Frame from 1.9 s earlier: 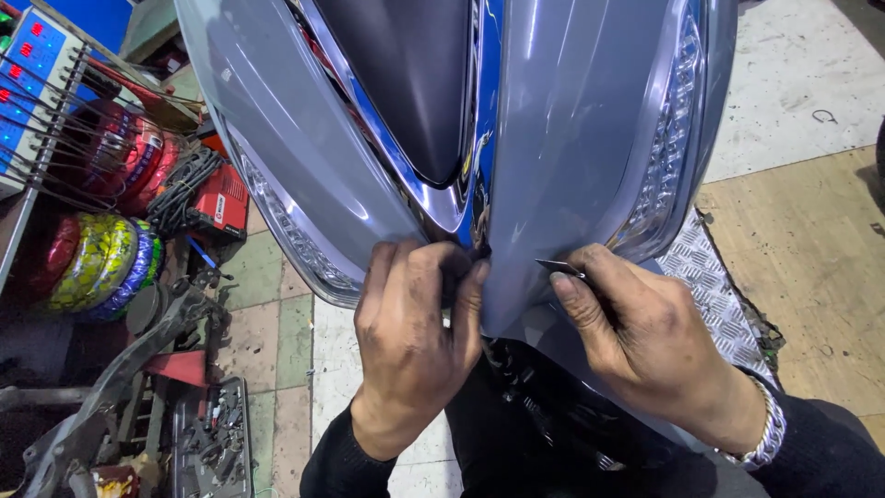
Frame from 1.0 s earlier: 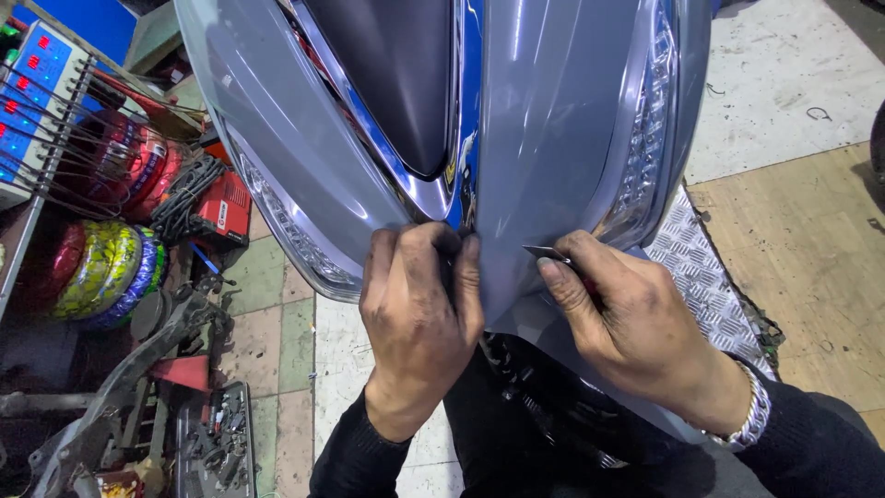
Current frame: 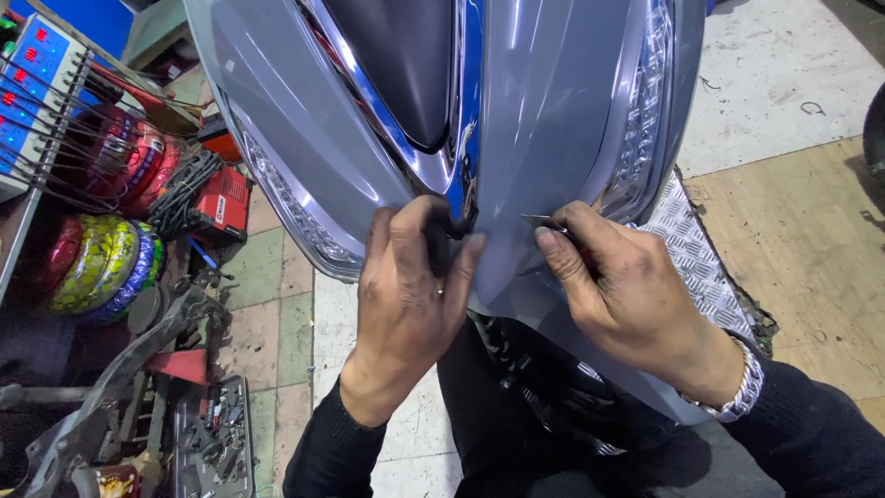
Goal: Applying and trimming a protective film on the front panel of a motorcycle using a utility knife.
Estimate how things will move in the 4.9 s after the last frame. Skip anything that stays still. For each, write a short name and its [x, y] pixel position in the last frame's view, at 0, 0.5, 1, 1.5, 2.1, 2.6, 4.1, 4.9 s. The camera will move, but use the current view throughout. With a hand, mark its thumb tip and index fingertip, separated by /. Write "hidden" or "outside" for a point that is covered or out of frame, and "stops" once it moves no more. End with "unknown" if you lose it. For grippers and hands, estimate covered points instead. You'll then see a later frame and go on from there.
pink utility knife: [555, 225] [556, 223] [560, 228] [559, 230] [570, 245] [573, 263] [590, 280] [582, 277]
left hand: [476, 233]/[444, 207] [471, 229]/[449, 205] [483, 218]/[476, 215] [475, 225]/[455, 224] [477, 226]/[465, 228] [471, 222]/[453, 230] [449, 255]/[447, 258] [424, 347]/[399, 356]
right hand: [541, 241]/[545, 249] [542, 240]/[549, 253] [546, 245]/[546, 248] [547, 246]/[549, 251] [561, 262]/[551, 252] [574, 273]/[557, 267] [583, 288]/[563, 284] [581, 290]/[561, 279]

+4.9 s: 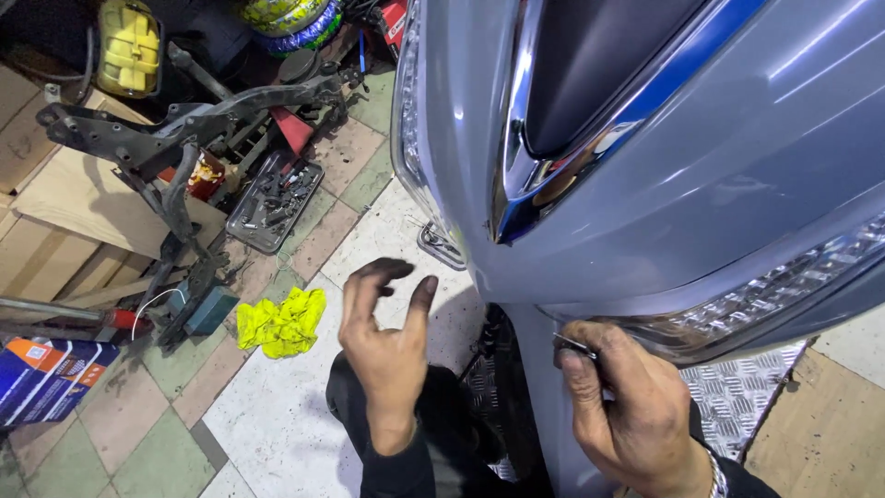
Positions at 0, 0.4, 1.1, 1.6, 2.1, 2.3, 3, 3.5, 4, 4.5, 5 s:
pink utility knife: [585, 350] [585, 350] [574, 357] [582, 349] [563, 323] [567, 302] [557, 314] [567, 324] stops
left hand: [429, 281]/[408, 271] [516, 264]/[509, 289] [509, 254]/[520, 296] [467, 286]/[478, 304] [494, 249]/[490, 195] [499, 254]/[504, 196] [491, 260]/[507, 203] [486, 262]/[506, 208] stops
right hand: [571, 359]/[569, 335] [574, 358]/[571, 337] [563, 361]/[556, 341] [574, 359]/[569, 338] [552, 324]/[550, 314] [550, 300]/[557, 314] [538, 287]/[543, 338] [543, 283]/[546, 314] [539, 285]/[546, 328] [538, 285]/[548, 343] [537, 282]/[540, 320]

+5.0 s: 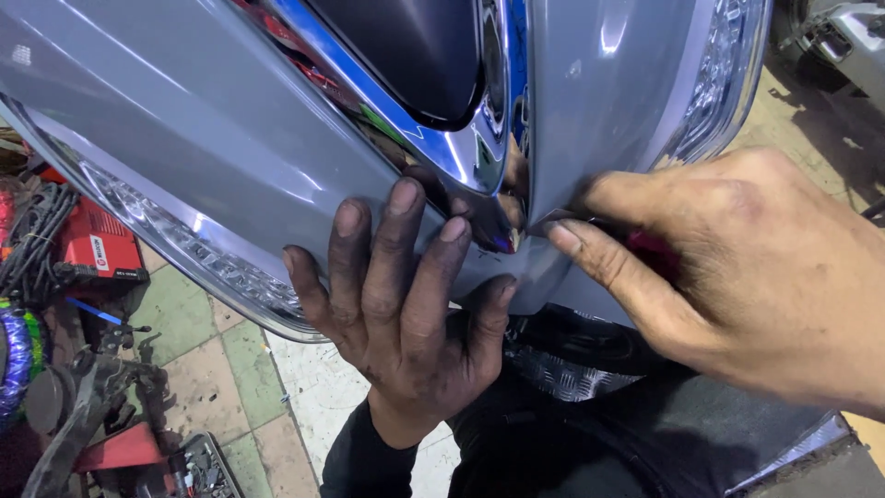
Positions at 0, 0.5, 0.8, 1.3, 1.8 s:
pink utility knife: [625, 234] [638, 256] [624, 237] [609, 229] [627, 227]
right hand: [559, 240]/[598, 263] [557, 282]/[579, 281] [538, 262]/[554, 263] [531, 258]/[537, 276] [544, 264]/[544, 279]

